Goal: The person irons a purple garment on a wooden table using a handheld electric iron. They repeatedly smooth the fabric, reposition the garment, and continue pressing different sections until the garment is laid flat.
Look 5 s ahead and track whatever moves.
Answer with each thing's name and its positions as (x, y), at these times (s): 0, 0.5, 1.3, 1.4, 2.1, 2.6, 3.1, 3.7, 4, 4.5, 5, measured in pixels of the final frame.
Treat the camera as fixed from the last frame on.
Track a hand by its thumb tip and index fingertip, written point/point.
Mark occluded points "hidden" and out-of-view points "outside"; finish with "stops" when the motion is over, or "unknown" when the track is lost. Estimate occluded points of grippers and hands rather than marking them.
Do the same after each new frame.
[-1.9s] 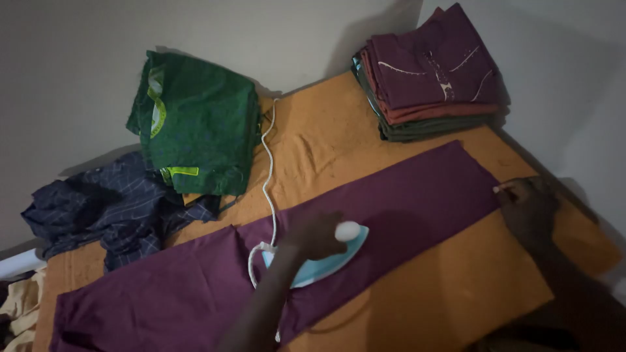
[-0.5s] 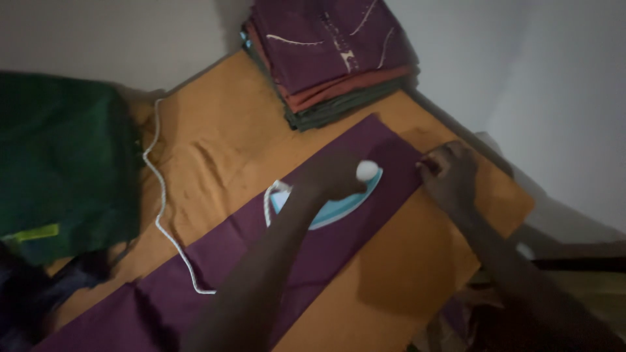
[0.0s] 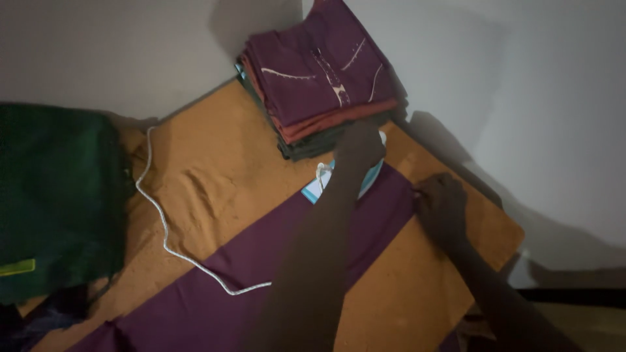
blue and white electric iron: (347, 171) (369, 227) (227, 350) (215, 341) (231, 338) outside outside outside outside outside outside
purple trousers: (210, 308) (210, 308) (210, 308) (210, 308) (210, 308) (210, 308) (199, 336) (234, 317) (231, 335) outside outside
left hand: (376, 135)/(371, 127) (415, 211)/(405, 198) (253, 313)/(251, 286) (238, 301)/(234, 277) (263, 322)/(257, 292) outside/(246, 338) outside/(210, 327) outside/(243, 332) outside/(241, 331) outside/(210, 322) (198, 344)/(178, 249)
right hand: (417, 197)/(416, 189) (420, 197)/(422, 191) (413, 199)/(408, 194) (415, 197)/(407, 193) (389, 189)/(410, 173) (400, 175)/(415, 176) (359, 166)/(382, 166) (415, 138)/(425, 132) (425, 135)/(444, 130) (387, 224)/(391, 209) (427, 218)/(423, 214)

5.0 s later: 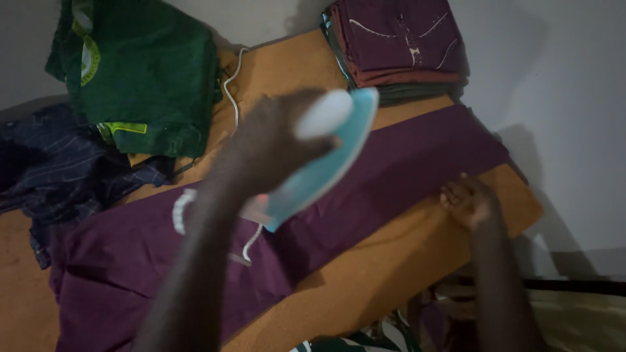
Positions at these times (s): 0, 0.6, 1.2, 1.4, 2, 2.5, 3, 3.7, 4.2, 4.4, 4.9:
blue and white electric iron: (303, 156) (312, 236) (355, 236) (331, 256) (302, 207) (312, 173) (289, 183) (308, 242) (304, 211) (299, 190) (331, 250)
left hand: (337, 146)/(325, 94) (347, 235)/(351, 214) (394, 235)/(393, 221) (366, 257)/(368, 237) (324, 189)/(322, 169) (340, 160)/(334, 144) (317, 169)/(311, 151) (327, 206)/(318, 206) (311, 165)/(297, 165) (314, 147)/(297, 145) (361, 238)/(360, 218)
right hand: (466, 177)/(461, 176) (461, 183)/(466, 186) (471, 187)/(476, 190) (472, 186)/(476, 191) (473, 185)/(477, 191) (475, 186)/(479, 191) (480, 185)/(484, 193) (470, 182)/(475, 190) (471, 185)/(477, 191) (474, 185)/(479, 188) (472, 183)/(477, 186)

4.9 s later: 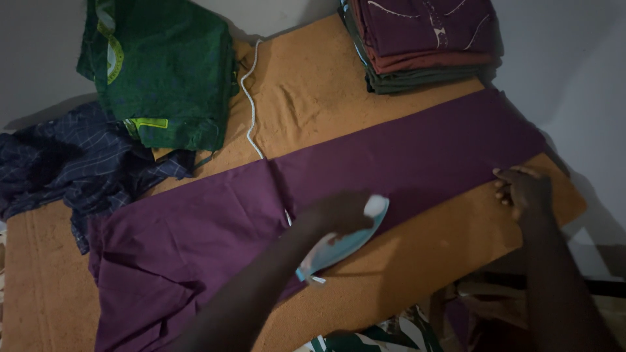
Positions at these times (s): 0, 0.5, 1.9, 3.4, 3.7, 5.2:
blue and white electric iron: (342, 235) (366, 230) (304, 173) (289, 90) (293, 86) outside
purple trousers: (313, 209) (313, 209) (313, 209) (313, 209) (313, 209) (276, 223)
left hand: (373, 224)/(372, 203) (410, 222)/(408, 210) (327, 162)/(332, 137) (292, 109)/(278, 95) (292, 101)/(286, 101) outside
right hand: (497, 169)/(502, 173) (496, 171)/(500, 176) (499, 173)/(505, 180) (493, 174)/(498, 180) (493, 174)/(498, 181) (291, 237)/(296, 216)

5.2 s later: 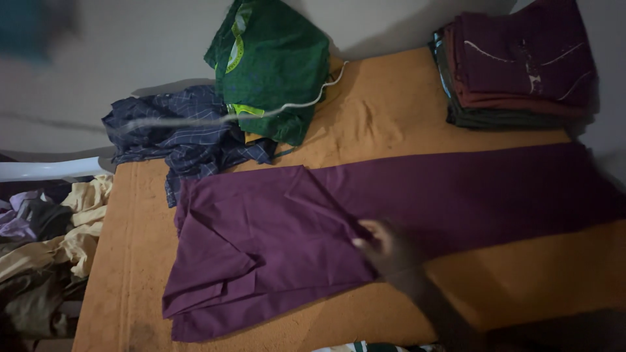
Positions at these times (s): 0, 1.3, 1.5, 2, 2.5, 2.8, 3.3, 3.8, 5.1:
blue and white electric iron: (24, 27) (334, 197) (318, 205) (354, 210) (309, 214) (345, 231) (324, 207) (326, 193) (330, 184)
left hand: (142, 85)/(128, 49) (363, 201)/(361, 180) (340, 211)/(346, 189) (370, 224)/(379, 204) (313, 224)/(337, 209) (366, 240)/(377, 221) (343, 208)/(350, 189) (347, 189)/(351, 170) (356, 178)/(351, 160)
right hand: (358, 238)/(364, 222) (348, 293)/(357, 260) (348, 298)/(356, 263) (287, 284)/(296, 248) (297, 286)/(289, 272) (296, 285)/(288, 275) (300, 286)/(291, 276) (340, 253)/(336, 247) (379, 261)/(379, 245)

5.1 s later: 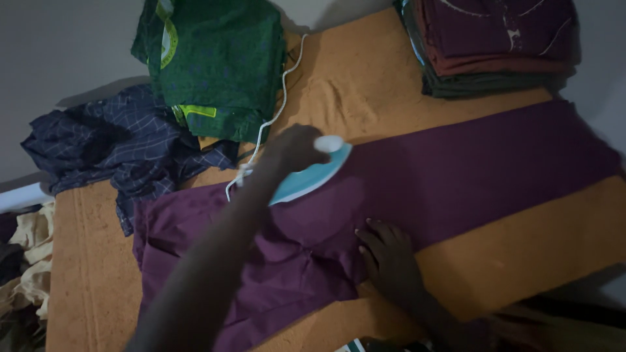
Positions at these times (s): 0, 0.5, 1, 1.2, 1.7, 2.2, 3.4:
blue and white electric iron: (301, 172) (331, 155) (275, 180) (295, 186) (386, 152) (271, 159) (174, 186)
left hand: (328, 162)/(321, 142) (362, 147)/(353, 127) (303, 171)/(298, 151) (320, 182)/(322, 160) (416, 147)/(408, 131) (291, 161)/(298, 134) (182, 196)/(206, 163)
right hand: (363, 249)/(361, 231) (357, 248)/(357, 232) (356, 248)/(354, 230) (353, 248)/(352, 231) (360, 247)/(360, 231) (352, 244)/(353, 227) (212, 323)/(211, 322)

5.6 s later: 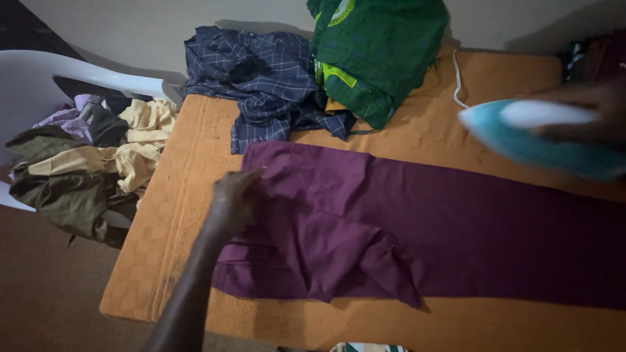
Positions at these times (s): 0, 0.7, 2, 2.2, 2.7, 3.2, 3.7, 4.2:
blue and white electric iron: (548, 135) (405, 202) (360, 176) (372, 182) (365, 175) (310, 149) (366, 164) (318, 148)
purple trousers: (425, 233) (423, 233) (413, 233) (413, 233) (413, 227) (401, 225) stops
left hand: (256, 191)/(265, 170) (249, 153)/(232, 152) (206, 183)/(194, 174) (208, 161)/(202, 149) (256, 140)/(246, 141) (246, 131)/(238, 136) (247, 135)/(241, 137) (247, 139)/(241, 135)
right hand: (567, 124)/(556, 104) (379, 200)/(379, 173) (322, 162)/(333, 137) (339, 174)/(351, 153) (333, 169)/(348, 149) (273, 145)/(291, 129) (333, 160)/(346, 139) (281, 147)/(301, 125)

